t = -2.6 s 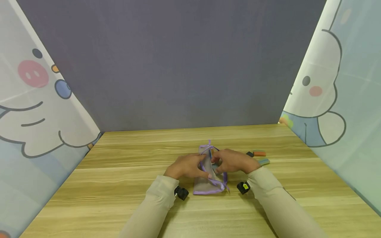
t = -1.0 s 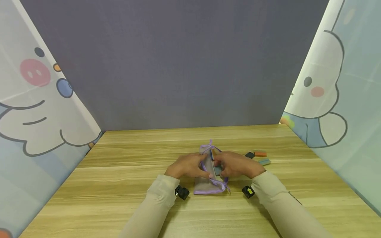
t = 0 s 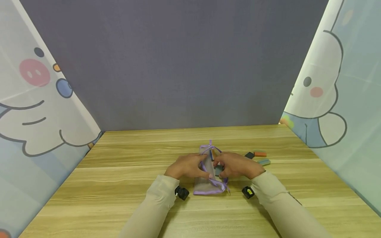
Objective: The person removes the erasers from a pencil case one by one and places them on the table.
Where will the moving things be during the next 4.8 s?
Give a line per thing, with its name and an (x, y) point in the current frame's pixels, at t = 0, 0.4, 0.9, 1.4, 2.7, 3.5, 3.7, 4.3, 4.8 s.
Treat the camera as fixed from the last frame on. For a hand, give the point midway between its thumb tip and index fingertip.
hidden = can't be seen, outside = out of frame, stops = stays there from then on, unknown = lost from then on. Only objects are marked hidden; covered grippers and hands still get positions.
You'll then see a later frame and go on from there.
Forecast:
gray-blue eraser: (218, 171) (219, 170) (219, 169) (218, 165) (230, 161) (243, 158) (245, 158) (252, 158) (257, 162)
right hand: (218, 176) (218, 177) (217, 173) (214, 169) (229, 165) (243, 162) (244, 162) (251, 162) (258, 166)

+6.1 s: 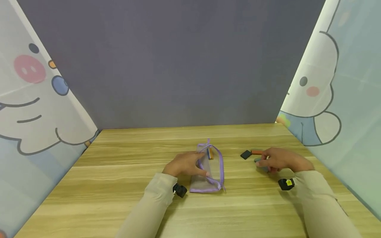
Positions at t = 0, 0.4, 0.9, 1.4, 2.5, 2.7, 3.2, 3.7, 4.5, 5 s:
right hand: (263, 169) (263, 168) (263, 168) (263, 169) (241, 157) (231, 157) (218, 157) (213, 159) (211, 154) (211, 154)

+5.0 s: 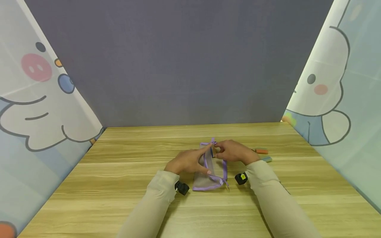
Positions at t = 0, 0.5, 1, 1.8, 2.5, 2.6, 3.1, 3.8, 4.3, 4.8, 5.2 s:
blue and orange eraser: (214, 153) (214, 153) (213, 153) (217, 157) (218, 158) (217, 158) (218, 158) (219, 158) (219, 157) (221, 157) (222, 157)
right hand: (215, 153) (214, 153) (214, 156) (221, 165) (216, 162) (215, 162) (217, 162) (216, 162) (217, 162) (219, 161) (221, 161)

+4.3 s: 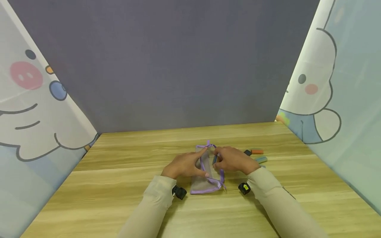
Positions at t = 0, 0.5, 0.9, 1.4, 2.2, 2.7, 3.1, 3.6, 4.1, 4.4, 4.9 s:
blue and orange eraser: (215, 159) (217, 159) (219, 159) (222, 158) (230, 155) (234, 153) (236, 154) (240, 156) (241, 158) stops
right hand: (214, 164) (216, 163) (217, 163) (220, 163) (229, 159) (234, 157) (237, 157) (241, 161) (241, 162) stops

